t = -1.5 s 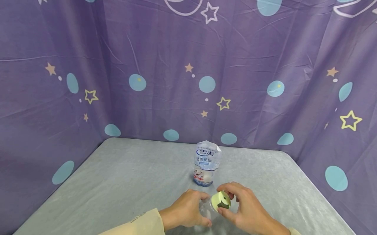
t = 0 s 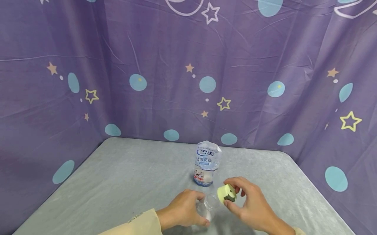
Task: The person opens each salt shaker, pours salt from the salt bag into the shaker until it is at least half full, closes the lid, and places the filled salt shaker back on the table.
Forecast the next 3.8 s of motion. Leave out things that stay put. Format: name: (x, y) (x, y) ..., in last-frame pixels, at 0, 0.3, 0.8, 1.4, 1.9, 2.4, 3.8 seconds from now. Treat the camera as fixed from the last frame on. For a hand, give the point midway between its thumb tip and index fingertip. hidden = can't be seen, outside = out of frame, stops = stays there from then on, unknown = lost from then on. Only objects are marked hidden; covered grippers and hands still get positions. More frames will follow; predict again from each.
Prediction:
light green shaker lid: (227, 195) (229, 194) (232, 195) (238, 197) (245, 197) (249, 199) (247, 208)
left hand: (205, 216) (203, 217) (201, 216) (201, 215) (201, 216) (201, 216) (191, 206)
right hand: (219, 194) (222, 193) (225, 195) (230, 197) (237, 197) (240, 199) (237, 202)

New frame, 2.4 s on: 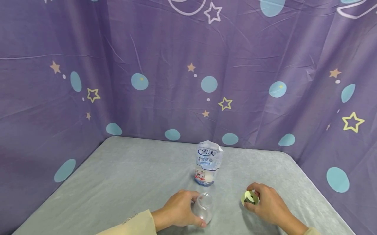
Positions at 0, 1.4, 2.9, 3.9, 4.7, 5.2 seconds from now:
light green shaker lid: (250, 198) (249, 209) stops
left hand: (202, 215) (192, 206) (182, 183) (188, 167) (197, 153) (201, 150)
right hand: (241, 199) (238, 202) (221, 199) (219, 190) (215, 177) (213, 176)

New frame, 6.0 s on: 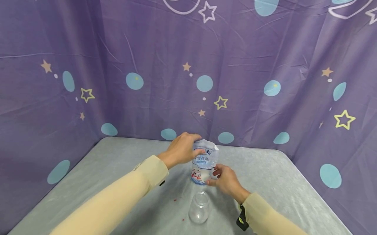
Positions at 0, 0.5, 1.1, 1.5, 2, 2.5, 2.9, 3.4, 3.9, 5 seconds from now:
blue and white salt bag: (203, 163) (204, 163) (203, 164) (204, 164) (205, 164) (209, 163) (212, 165) (215, 167) (220, 170) (226, 176)
left hand: (199, 145) (200, 145) (198, 148) (195, 148) (194, 147) (196, 147) (198, 149) (198, 152) (198, 157) (200, 168)
right hand: (204, 177) (201, 178) (201, 179) (202, 179) (205, 179) (211, 178) (216, 179) (221, 181) (227, 184) (238, 186)

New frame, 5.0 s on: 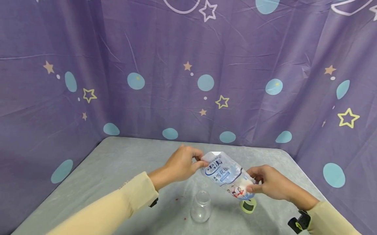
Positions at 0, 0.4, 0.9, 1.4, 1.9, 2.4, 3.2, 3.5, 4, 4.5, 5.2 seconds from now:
blue and white salt bag: (227, 175) (229, 176) (230, 178) (231, 179) (231, 181) (231, 181) (230, 182) (229, 182) (228, 181) (227, 181) (225, 181)
left hand: (201, 167) (201, 170) (201, 173) (199, 177) (197, 180) (198, 182) (198, 185) (197, 185) (196, 186) (195, 187) (194, 190)
right hand: (239, 186) (242, 186) (243, 186) (245, 187) (246, 186) (247, 184) (247, 182) (246, 180) (244, 178) (244, 176) (242, 175)

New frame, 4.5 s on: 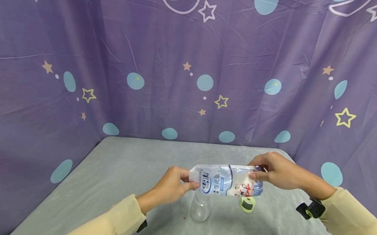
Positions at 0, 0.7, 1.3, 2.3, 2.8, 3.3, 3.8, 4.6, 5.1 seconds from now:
right hand: (243, 175) (242, 174) (240, 172) (237, 171) (237, 171) stops

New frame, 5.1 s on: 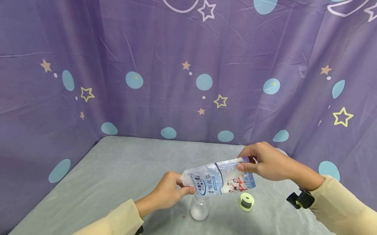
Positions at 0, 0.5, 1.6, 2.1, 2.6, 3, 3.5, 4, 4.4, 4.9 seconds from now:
right hand: (233, 169) (233, 168) (230, 168) (228, 167) (226, 166) (226, 165) stops

